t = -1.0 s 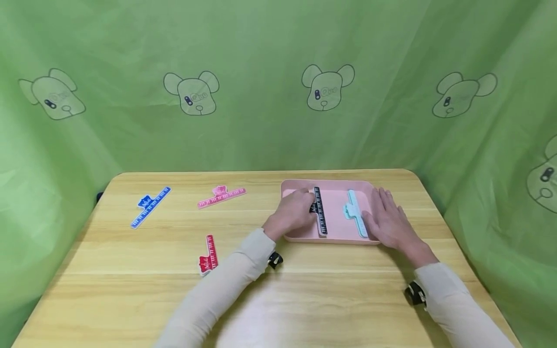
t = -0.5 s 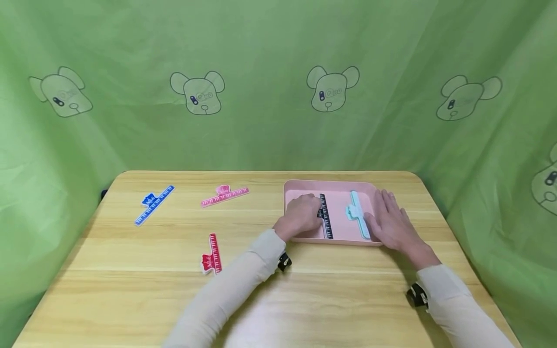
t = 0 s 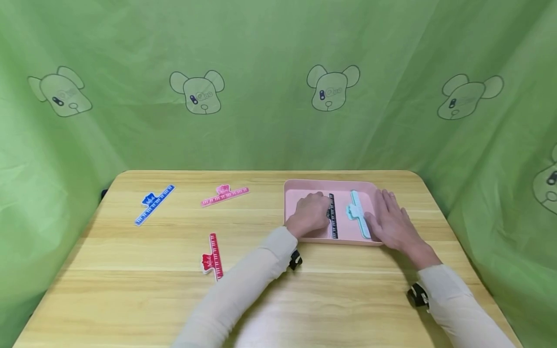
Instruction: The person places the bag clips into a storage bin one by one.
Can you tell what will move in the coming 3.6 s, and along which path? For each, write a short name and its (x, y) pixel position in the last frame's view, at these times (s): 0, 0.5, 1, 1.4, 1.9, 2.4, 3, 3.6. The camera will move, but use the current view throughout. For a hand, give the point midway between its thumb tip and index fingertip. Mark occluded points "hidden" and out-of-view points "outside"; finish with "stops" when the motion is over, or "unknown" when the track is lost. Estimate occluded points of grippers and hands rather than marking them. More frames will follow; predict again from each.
black bag clip: (332, 216) (338, 214) (346, 214) (351, 214) stops
left hand: (337, 217) (345, 216) (352, 214) (357, 213) (362, 214) (359, 214) (361, 212) (359, 208)

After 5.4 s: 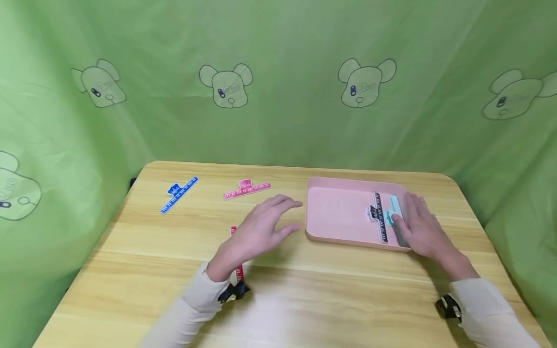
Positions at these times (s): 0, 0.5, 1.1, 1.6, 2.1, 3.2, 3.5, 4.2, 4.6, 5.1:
red bag clip: (237, 261) (237, 261) (237, 261) (237, 261) (237, 255) (236, 255) (238, 252) (240, 230) (247, 223) (257, 216)
left hand: (314, 215) (289, 215) (268, 225) (254, 236) (249, 245) (247, 256) (247, 251) (250, 230) (255, 223) (266, 218)

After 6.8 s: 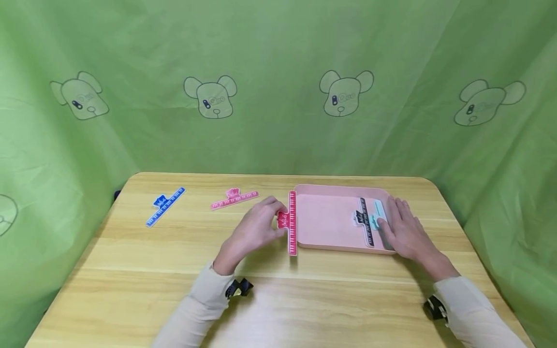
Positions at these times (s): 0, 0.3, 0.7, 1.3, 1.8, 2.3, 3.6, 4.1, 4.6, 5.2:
red bag clip: (290, 222) (301, 220) (312, 217) (325, 217) (329, 216) (333, 219) (340, 222) (344, 223) stops
left hand: (299, 221) (310, 219) (321, 216) (334, 216) (337, 215) (340, 219) (349, 221) (354, 222) stops

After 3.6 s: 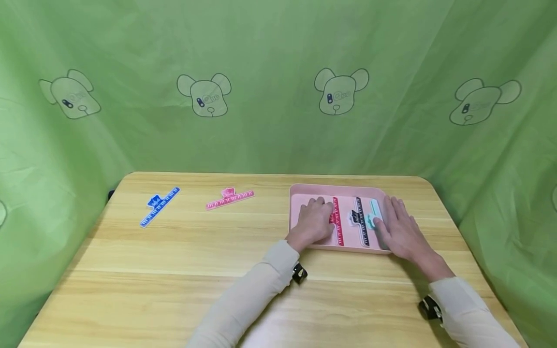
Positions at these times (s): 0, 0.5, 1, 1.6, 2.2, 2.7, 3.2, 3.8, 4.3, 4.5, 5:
left hand: (345, 220) (349, 221) (351, 221) (350, 219) (351, 216) (345, 213) (325, 209) (308, 208) (292, 204) (285, 202) (270, 198)

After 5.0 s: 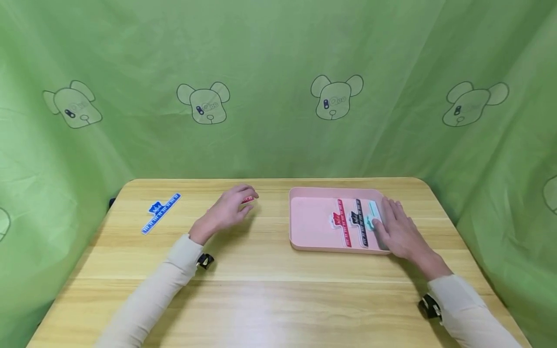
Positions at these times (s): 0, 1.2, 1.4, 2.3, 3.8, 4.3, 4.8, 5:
pink bag clip: (231, 204) (231, 203) (231, 203) (231, 205) (237, 204) (244, 201) (247, 195) (247, 193)
left hand: (269, 202) (247, 200) (246, 199) (245, 202) (249, 204) (255, 200) (258, 195) (259, 194)

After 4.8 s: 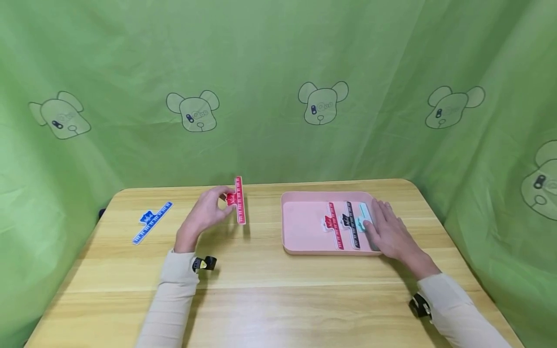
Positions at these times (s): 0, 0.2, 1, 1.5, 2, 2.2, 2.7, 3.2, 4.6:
pink bag clip: (238, 200) (239, 198) (251, 198) (259, 201) (270, 205) (275, 204) (286, 206) (292, 207) (309, 217)
left hand: (249, 200) (251, 199) (263, 198) (271, 201) (282, 204) (285, 205) (295, 206) (302, 207) (319, 216)

